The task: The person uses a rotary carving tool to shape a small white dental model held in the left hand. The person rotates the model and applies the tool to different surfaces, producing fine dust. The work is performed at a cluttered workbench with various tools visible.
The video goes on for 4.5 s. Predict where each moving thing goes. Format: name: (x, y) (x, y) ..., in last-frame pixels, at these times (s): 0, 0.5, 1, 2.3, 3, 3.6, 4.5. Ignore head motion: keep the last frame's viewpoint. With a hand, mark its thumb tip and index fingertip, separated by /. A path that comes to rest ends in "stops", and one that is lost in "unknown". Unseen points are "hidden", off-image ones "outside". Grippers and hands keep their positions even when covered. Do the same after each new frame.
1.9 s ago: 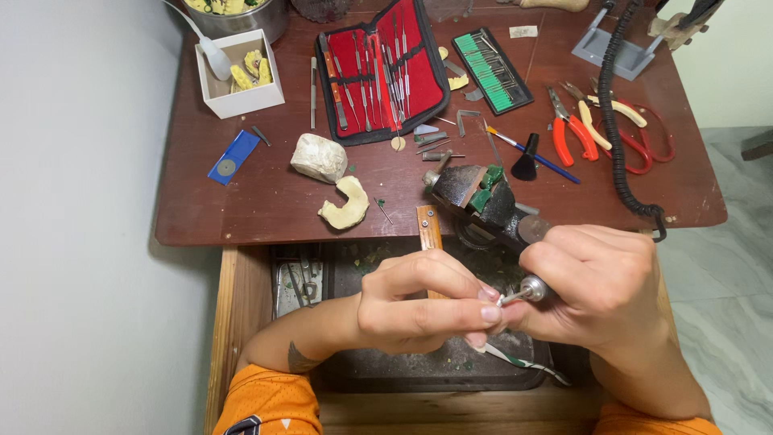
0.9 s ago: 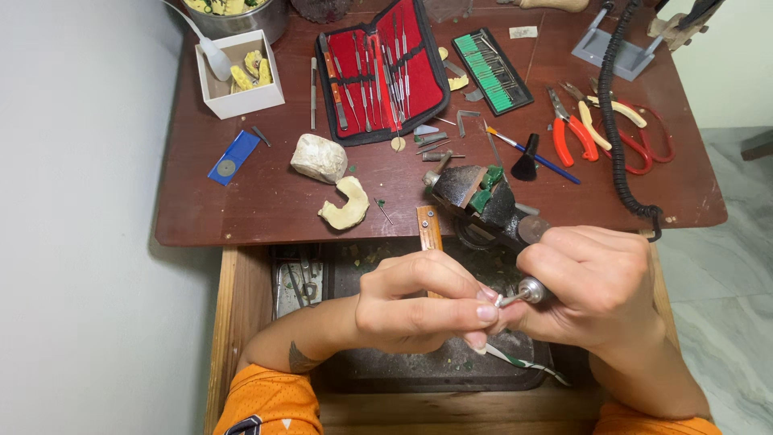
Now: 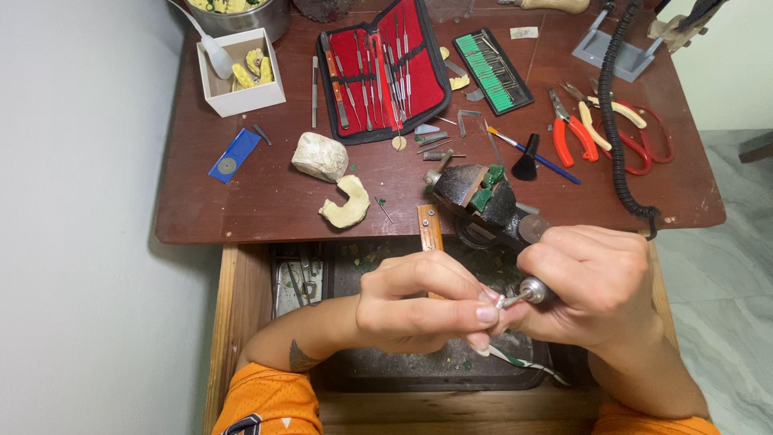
right hand: (498, 303)/(543, 284) (498, 311)/(545, 285) (497, 303)/(546, 286) (498, 314)/(543, 285) (498, 304)/(539, 283) (499, 322)/(535, 282) (503, 320)/(534, 280)

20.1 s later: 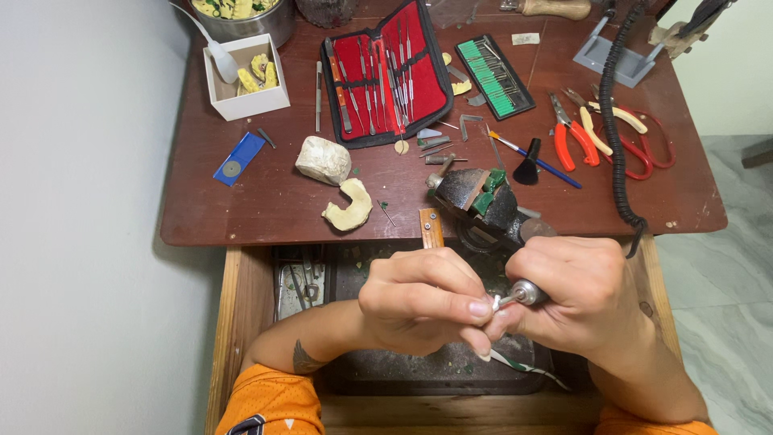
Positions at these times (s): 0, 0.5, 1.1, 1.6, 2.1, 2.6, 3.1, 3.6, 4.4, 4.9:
small white dental model: (496, 302) (497, 304) (495, 302) (497, 301) (502, 291) (491, 307) (485, 317) (491, 317) stops
left hand: (492, 344)/(482, 312) (491, 342)/(482, 310) (489, 339)/(482, 310) (491, 338)/(483, 308) (493, 309)/(490, 299) (489, 328)/(481, 308) (501, 318)/(478, 322) (492, 330)/(478, 321) (497, 333)/(481, 322) (499, 333)/(481, 326)
right hand: (497, 321)/(525, 291) (496, 319)/(525, 292) (494, 315)/(525, 286) (491, 324)/(523, 291) (497, 297)/(529, 276) (493, 315)/(536, 288) (494, 307)/(536, 286) (501, 318)/(534, 285) stops

